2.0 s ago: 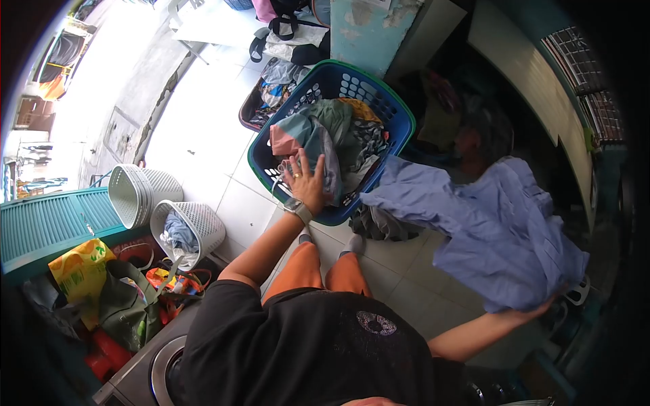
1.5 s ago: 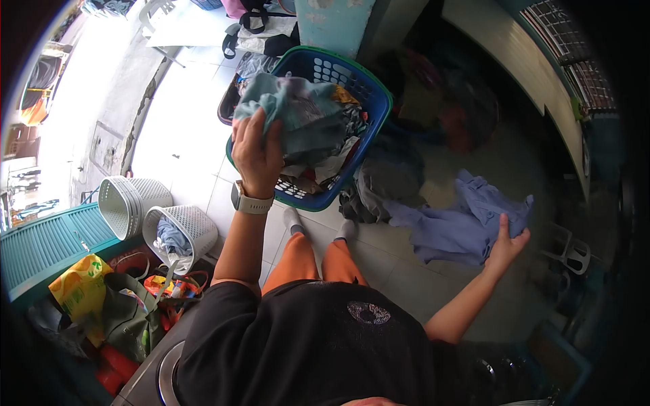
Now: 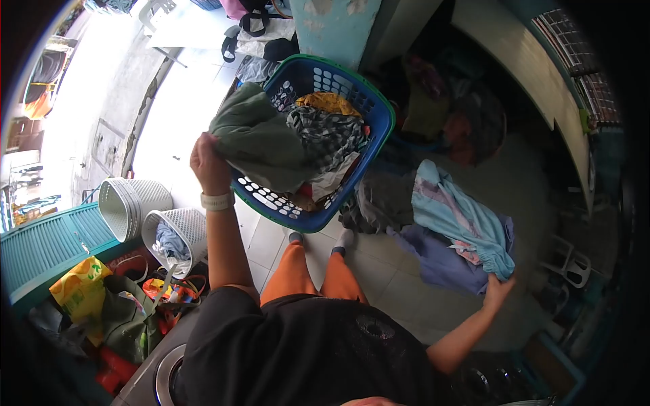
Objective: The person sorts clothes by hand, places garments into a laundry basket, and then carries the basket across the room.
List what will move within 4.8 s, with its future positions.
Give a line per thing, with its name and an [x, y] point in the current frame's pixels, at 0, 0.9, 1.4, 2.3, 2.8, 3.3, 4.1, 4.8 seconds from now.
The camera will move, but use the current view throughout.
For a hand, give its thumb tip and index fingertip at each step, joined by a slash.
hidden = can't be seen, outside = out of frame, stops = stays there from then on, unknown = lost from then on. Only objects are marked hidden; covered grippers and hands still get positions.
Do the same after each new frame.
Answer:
lavender blue shirt: [442, 259] [398, 288] [434, 267] [400, 231] [413, 249] [419, 272] [431, 269] hidden
light blue and pink garment: [462, 218] [436, 280] [459, 254] [435, 209] [445, 234] [458, 268] [471, 263] hidden
sage green garment: [259, 137] [381, 216] [457, 225] [424, 188] [433, 211] [436, 234] [437, 218] hidden
bunch of checkered, yellow and floral clothes: [327, 132] [327, 132] [321, 129] [293, 141] [326, 165] [310, 158] [295, 110] [539, 271]
left hand: [205, 138]/[213, 136] [419, 272]/[430, 258] [318, 133]/[315, 108] [261, 189]/[283, 174] [320, 152]/[323, 139] [283, 149]/[285, 137] [210, 126]/[223, 104] [535, 282]/[545, 256]
right hand: [492, 269]/[503, 259] [441, 265]/[438, 252] [473, 264]/[479, 253] [449, 232]/[455, 216] [453, 251]/[456, 235] [453, 271]/[459, 257] [460, 250]/[465, 241] [429, 247]/[432, 236]

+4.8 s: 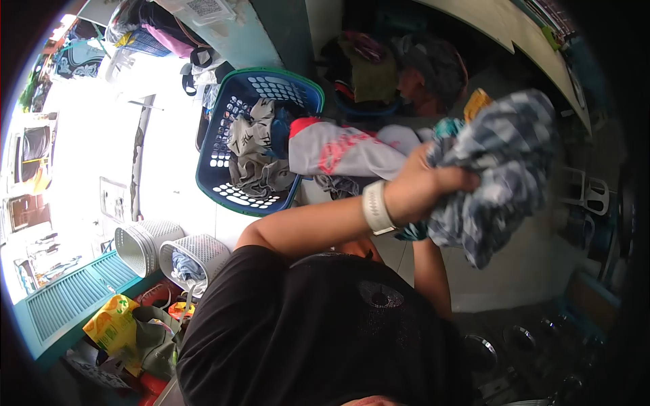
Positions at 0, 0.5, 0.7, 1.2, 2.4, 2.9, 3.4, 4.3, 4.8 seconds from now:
bunch of checkered, yellow and floral clothes: [487, 173] [482, 197] [424, 171] [353, 155] [353, 155] [353, 155] [353, 155] hidden hidden
white and blue printed garment: [259, 130] [259, 130] [259, 130] [251, 121] [332, 160] [385, 166] [421, 171] hidden hidden
bunch of light gray and cream clothes: [264, 175] [264, 175] [264, 175] [264, 175] [277, 135] [351, 130] [391, 145] [357, 150] [357, 150]
bunch of tan and gray shorts: hidden hidden hidden hidden [199, 145] [199, 145] [199, 145] [222, 137] [309, 127]
bunch of navy and red clothes: hidden hidden hidden hidden [214, 112] [214, 112] [214, 112] [214, 112] [267, 135]
left hand: [474, 182]/[484, 150] [457, 206]/[464, 176] [391, 171]/[392, 153] [270, 144]/[255, 129] [275, 152]/[272, 144] [358, 194]/[362, 152] [367, 182]/[363, 161] [322, 207]/[326, 191] [291, 132]/[284, 126]
right hand: [404, 203]/[407, 192] [451, 206]/[445, 200] [431, 190]/[428, 194] [410, 238]/[414, 239] [341, 169]/[371, 127] [416, 170]/[417, 158] [384, 172]/[390, 148] [324, 167]/[317, 175] [425, 185]/[417, 184]

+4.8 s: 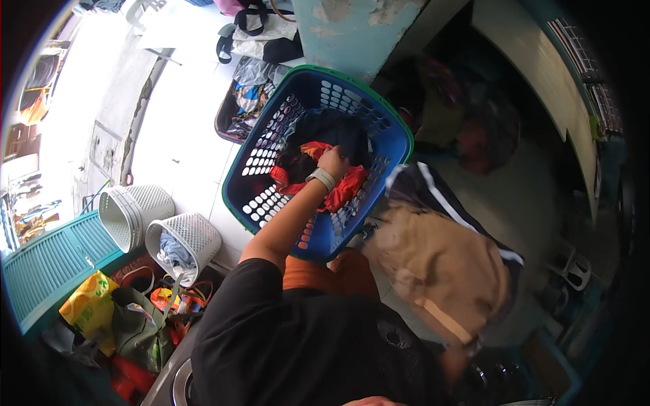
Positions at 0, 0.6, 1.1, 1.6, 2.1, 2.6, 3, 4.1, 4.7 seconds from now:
bunch of tan and gray shorts: [447, 259] [463, 254] [446, 282] [475, 317] [471, 314] [468, 319] [457, 291] [420, 222] hidden
bunch of navy and red clothes: [325, 160] [326, 161] [345, 226] [311, 226] [259, 234] [440, 275] [435, 259] [410, 196] [410, 196]
left hand: [349, 161]/[341, 149] [307, 164]/[298, 149] [328, 238]/[320, 205] [282, 268]/[264, 239] [247, 306]/[217, 286] [447, 311]/[455, 302] [444, 330]/[451, 326] [368, 185]/[374, 180] [324, 189]/[321, 185]
right hand: [476, 286]/[466, 277] [477, 284]/[477, 278] [457, 287]/[459, 271] [475, 309]/[480, 295] [482, 306]/[486, 294] [475, 306]/[476, 293] [467, 307]/[458, 282] [420, 221]/[420, 215] [365, 206]/[371, 186]

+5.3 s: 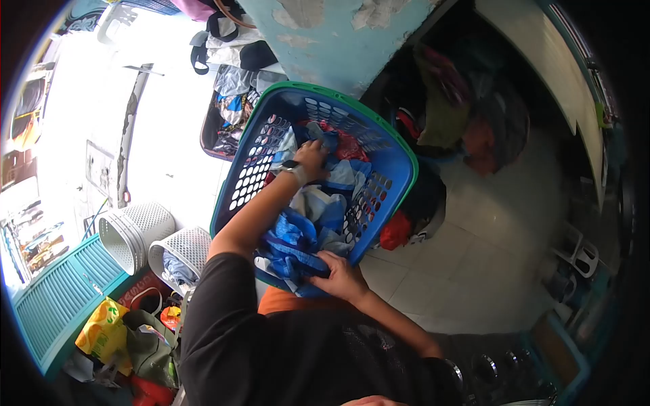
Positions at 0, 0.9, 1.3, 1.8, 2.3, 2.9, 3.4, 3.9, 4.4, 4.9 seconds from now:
blue laundry basket with green rim: [315, 188] [315, 188] [315, 188] [315, 188] [315, 188] [315, 188] [315, 188] [314, 185] [308, 183] [302, 184]
blue plaid cloth: [305, 228] [290, 246] [283, 249] [297, 247] [254, 265] [303, 237] [340, 215] [355, 226] [325, 218] [294, 190]
red patterned cloth: [345, 145] [309, 188] [318, 196] [318, 196] hidden hidden hidden hidden hidden hidden
bunch of pale floral and beige cloth: hidden [338, 155] [339, 154] [330, 163] [333, 174] [354, 222] [338, 169] [331, 163] [315, 157] [341, 162]
left hand: [328, 170]/[330, 148] [296, 255]/[288, 244] [321, 177]/[327, 164] [325, 184]/[324, 174] [263, 203]/[275, 171] [271, 246]/[280, 197] [326, 166]/[319, 136] [356, 176]/[348, 154] [314, 193]/[302, 174] [286, 239]/[281, 214]
right hand: [308, 277]/[310, 260] [315, 275]/[317, 255] [298, 262]/[300, 250] [299, 259]/[299, 244] [289, 270]/[287, 254] [310, 247]/[315, 221] [331, 229]/[330, 223] [373, 245]/[395, 230] [364, 246]/[372, 243] [360, 245]/[371, 241]

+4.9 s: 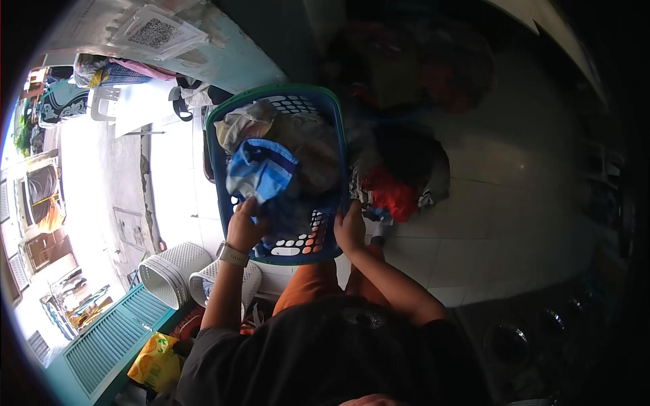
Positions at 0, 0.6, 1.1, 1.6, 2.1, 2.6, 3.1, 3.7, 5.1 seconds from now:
blue laundry basket with green rim: [276, 175] [282, 174] [282, 176] [281, 179] [279, 178] [201, 244] [151, 230] [149, 190] [151, 147]
blue plaid cloth: [262, 178] [299, 204] stops
left hand: [264, 218]/[255, 199] [302, 166]/[281, 147] [230, 219]/[211, 203] [243, 236]/[244, 229] [242, 232]/[246, 229] [177, 277]/[181, 272] [145, 276]/[147, 272] [135, 223]/[135, 220] [157, 177]/[156, 175]
right hand: [339, 210]/[348, 204] [341, 209]/[353, 202] [342, 206]/[355, 202] [332, 212]/[351, 208] [335, 219]/[346, 218] [243, 289]/[248, 288] [181, 239]/[188, 231] [266, 222]/[273, 223] [191, 151]/[195, 144]

